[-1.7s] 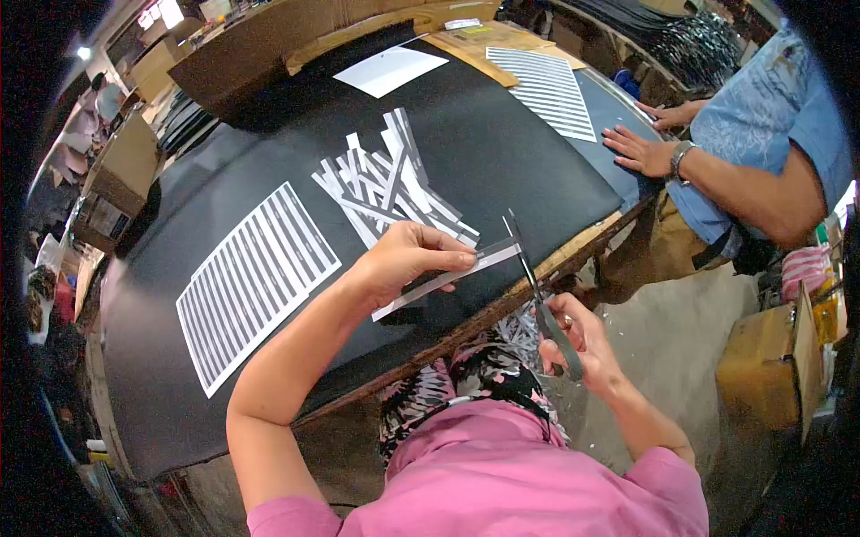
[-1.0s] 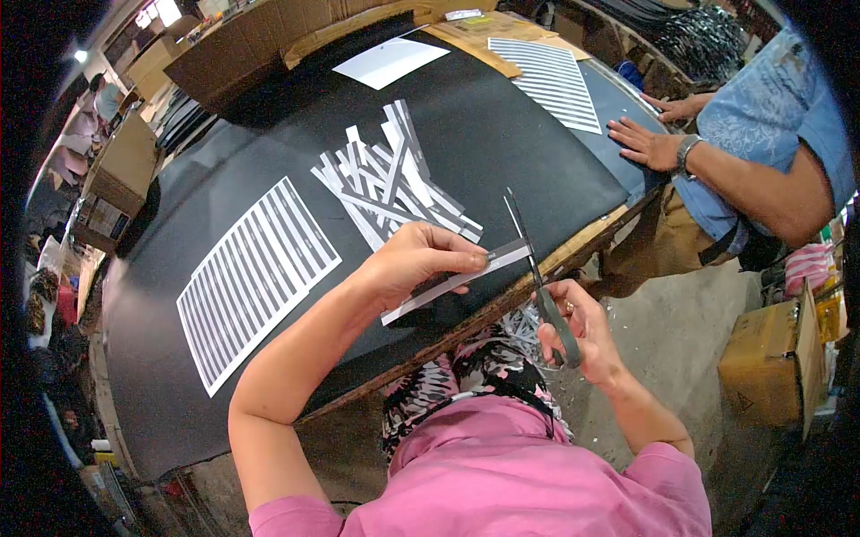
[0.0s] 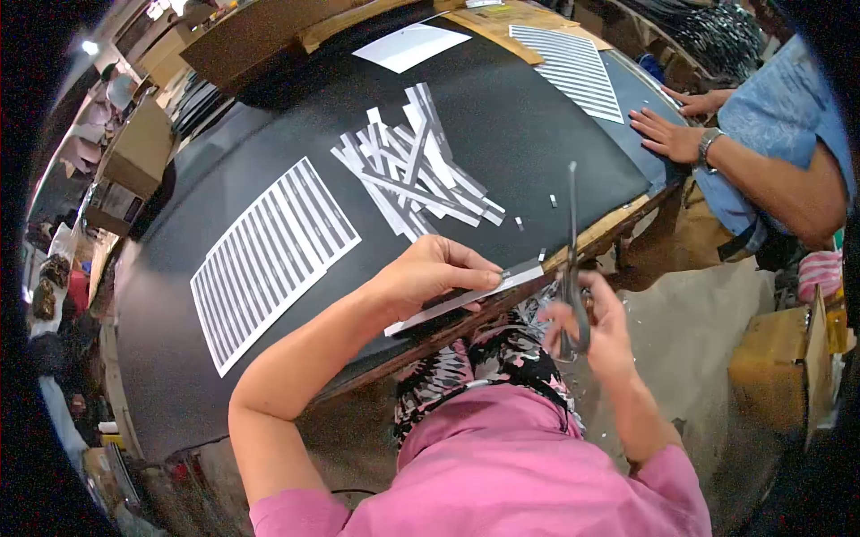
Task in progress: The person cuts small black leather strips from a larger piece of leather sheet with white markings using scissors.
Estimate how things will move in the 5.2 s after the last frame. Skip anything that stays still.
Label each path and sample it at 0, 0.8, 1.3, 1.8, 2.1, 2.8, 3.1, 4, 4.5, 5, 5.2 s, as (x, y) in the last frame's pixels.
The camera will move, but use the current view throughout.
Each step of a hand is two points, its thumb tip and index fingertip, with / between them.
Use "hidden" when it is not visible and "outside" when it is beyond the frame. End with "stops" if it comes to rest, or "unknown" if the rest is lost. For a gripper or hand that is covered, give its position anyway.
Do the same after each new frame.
black-handled scissors: (572, 268) (504, 184) (540, 340) (487, 332) (485, 329) (477, 323) (471, 318) (455, 317) (419, 275) (395, 280) (395, 280)
black and white strip: (465, 298) (447, 282) (423, 277) (425, 292) (421, 290) (419, 291) (412, 287) (405, 288) (335, 255) (350, 266) (349, 269)
left hand: (499, 279)/(496, 279) (437, 292)/(455, 273) (420, 291)/(437, 267) (422, 307)/(443, 279) (419, 305)/(438, 279) (416, 304)/(434, 278) (407, 301)/(425, 274) (399, 303)/(420, 271) (329, 269)/(342, 239) (347, 282)/(362, 255) (350, 281)/(366, 253)
right hand: (553, 306)/(563, 281) (493, 230)/(504, 189) (550, 393)/(547, 338) (500, 387)/(501, 343) (502, 383)/(501, 341) (492, 364)/(498, 339) (487, 358)/(493, 331) (464, 357)/(471, 330) (462, 292)/(444, 253) (398, 208)/(395, 175) (403, 216)/(401, 197)

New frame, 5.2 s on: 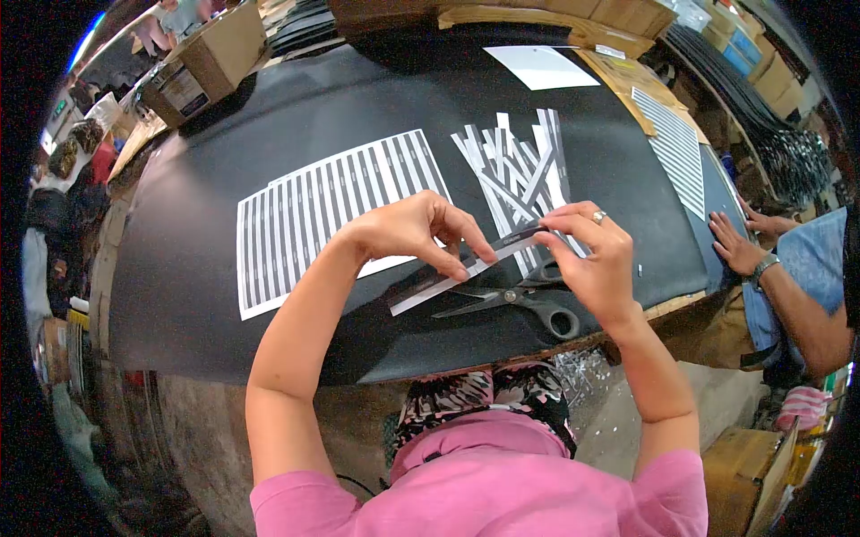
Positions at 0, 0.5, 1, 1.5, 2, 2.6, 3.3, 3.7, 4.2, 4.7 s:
black and white strip: (468, 268) (464, 281) (446, 264) (451, 262) (456, 261) (424, 279) (396, 317) (372, 324) stops
left hand: (465, 281)/(488, 259) (465, 290)/(488, 271) (478, 253)/(490, 237) (496, 245)/(515, 211) (485, 231)/(503, 192) (444, 248)/(438, 237) (364, 324)/(372, 305) (347, 336)/(347, 320) (347, 344)/(348, 319) (355, 341)/(353, 319)
right hand: (542, 240)/(549, 222) (543, 250)/(542, 246) (646, 216)/(647, 214) (606, 236)/(601, 228) (502, 255)/(503, 247) (470, 273)/(468, 268) (429, 311)/(428, 305) (406, 331)/(401, 326) (399, 322)/(398, 318) (399, 323)/(397, 318)

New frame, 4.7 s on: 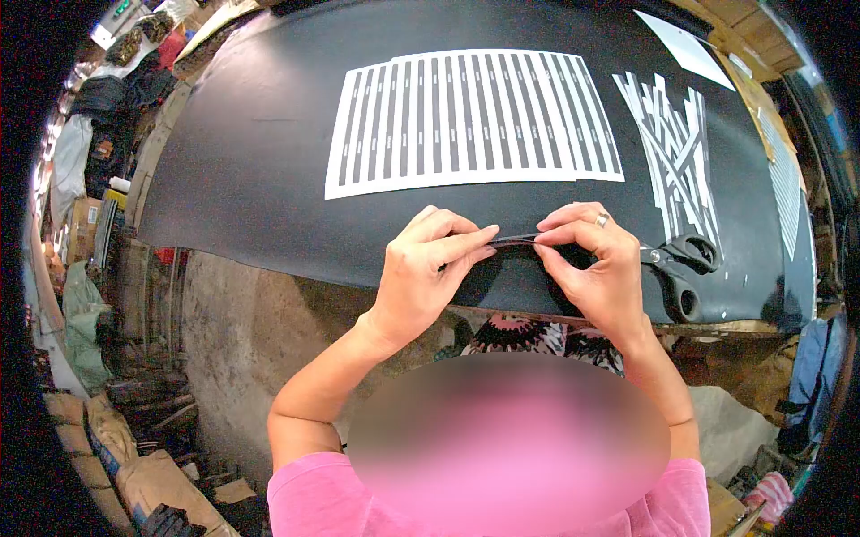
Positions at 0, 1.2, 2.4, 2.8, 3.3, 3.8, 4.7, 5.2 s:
black-handled scissors: (661, 259) (661, 257) (674, 372) (686, 370) (685, 375) (712, 373) (735, 342) (665, 363)
black and white strip: (512, 242) (591, 256) (676, 324) (683, 337) (686, 343) (676, 380) (698, 328) (646, 341)
left hand: (483, 257)/(493, 228) (595, 246)/(590, 240) (682, 322)/(674, 314) (689, 335)/(680, 328) (692, 340)/(683, 333) (681, 378)/(677, 370) (713, 310)/(712, 311) (673, 342)/(660, 349)
right hand: (546, 249)/(551, 242) (696, 290)/(701, 247) (647, 427)/(666, 376) (665, 423)/(681, 368) (661, 423)/(683, 373) (682, 409)/(702, 376) (703, 366)/(729, 342) (645, 421)/(662, 378)

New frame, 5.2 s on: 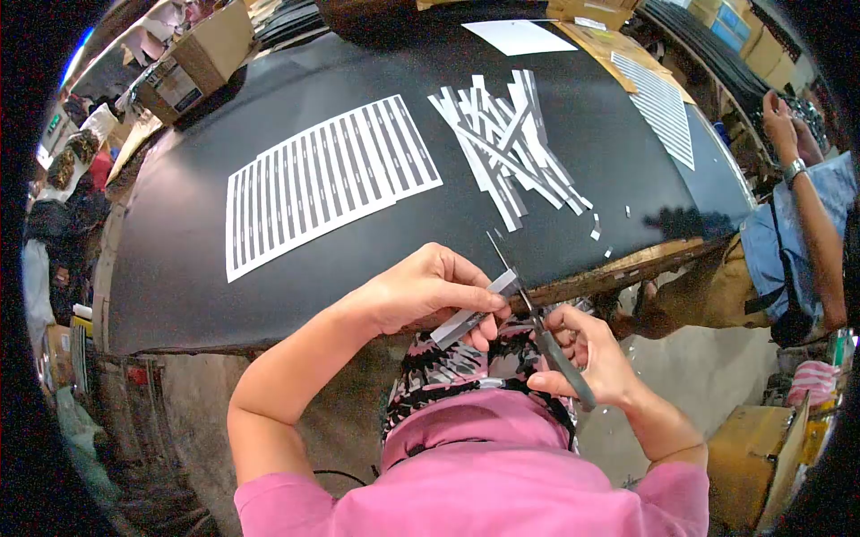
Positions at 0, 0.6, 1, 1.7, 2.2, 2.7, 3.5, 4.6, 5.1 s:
black-handled scissors: (539, 325) (532, 321) (514, 309) (470, 242) stops
black and white strip: (474, 309) (470, 312) (446, 308) (449, 182) (650, 159) (670, 187) (627, 309) (605, 266) (602, 266)
short black and white strip: hidden hidden hidden hidden (610, 150) (629, 150) (629, 150) (629, 150) hidden
bunch of long black and white strips: hidden hidden hidden hidden hidden (501, 154) (496, 158) (493, 164) (481, 160)
left hand: (501, 299)/(501, 312) (493, 305)/(495, 317) (469, 297)/(472, 312) (463, 165)/(460, 179) (613, 128)/(609, 136) (563, 148)/(564, 131) (472, 160)/(488, 150) (464, 160)/(484, 142) (464, 160)/(469, 141)
right hand: (527, 386)/(541, 340) (520, 383)/(536, 335) (505, 361)/(524, 332) (496, 220)/(494, 201) (652, 169)/(654, 169) (679, 193)/(677, 181) (641, 300)/(633, 277) (621, 263)/(624, 256) (618, 259)/(620, 252)

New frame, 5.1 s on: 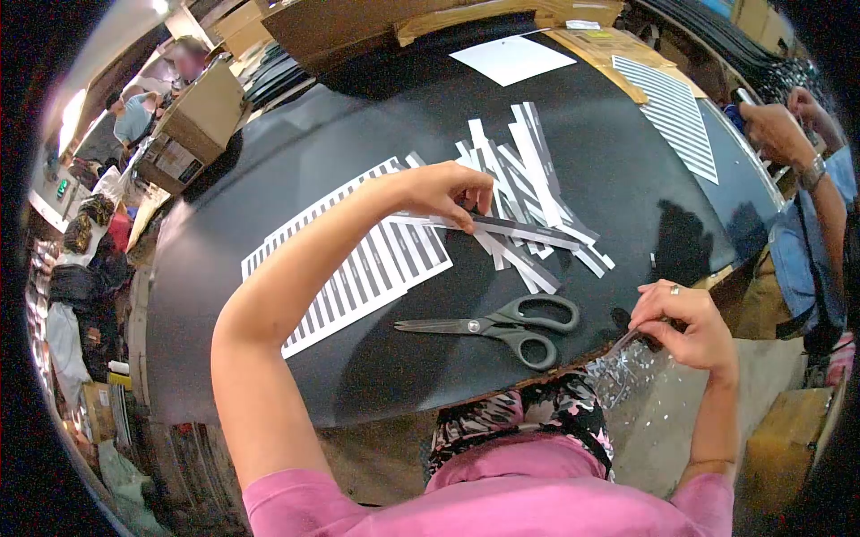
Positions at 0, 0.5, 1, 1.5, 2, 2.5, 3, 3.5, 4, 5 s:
black and white strip: (623, 342) (631, 309) (583, 277) hidden hidden hidden hidden hidden hidden (585, 287)
bunch of long black and white strips: (490, 227) (471, 231) (433, 243) (417, 270) (371, 279) (380, 277) (398, 275) (372, 260) (390, 254) (654, 201)
left hand: (472, 232)/(474, 209) (457, 238)/(451, 227) (416, 255)/(419, 242) (414, 273)/(417, 258) (381, 268)/(383, 250) (386, 269)/(387, 250) (407, 272)/(416, 257) (382, 263)/(385, 250) (375, 272)/(376, 268) (650, 204)/(664, 191)
right hand: (641, 331)/(642, 327) (654, 303)/(650, 295) (610, 274)/(608, 265) (456, 225)/(470, 206) (424, 272)/(405, 269) (435, 282)/(432, 276) (408, 305)/(390, 301) (411, 336)/(403, 334) (399, 270)/(390, 260) (748, 194)/(720, 184)

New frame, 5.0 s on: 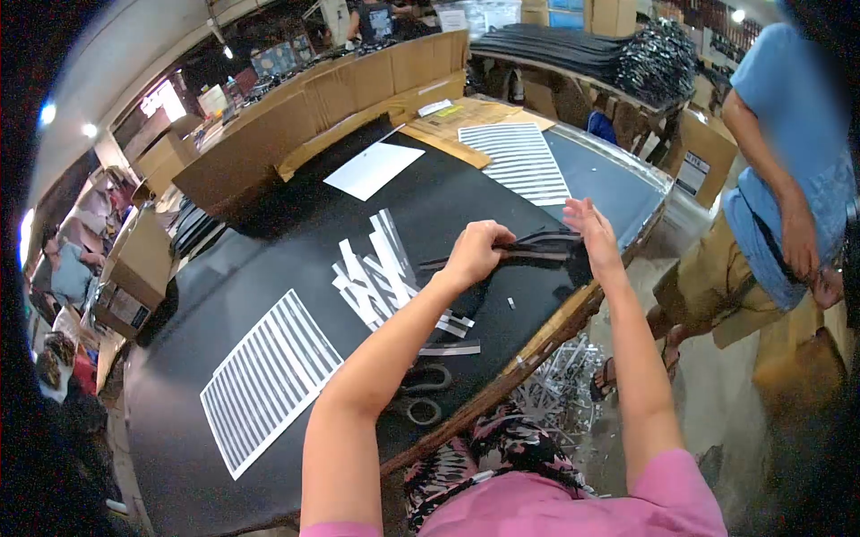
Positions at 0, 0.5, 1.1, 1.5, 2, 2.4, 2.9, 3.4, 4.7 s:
black and white strip: (450, 349) (450, 349) (450, 349) (450, 349) (450, 349) (450, 349) (450, 349) (445, 350) (494, 257)
bunch of long black and white strips: (508, 250) (497, 251) (480, 260) stops
left hand: (503, 255)/(511, 238) (502, 257)/(506, 238) (504, 255)/(509, 241) (506, 256)/(510, 242) (503, 255)/(510, 241) (482, 254)/(497, 239) stops
right hand: (589, 198)/(566, 203) (567, 201)/(539, 205) unknown

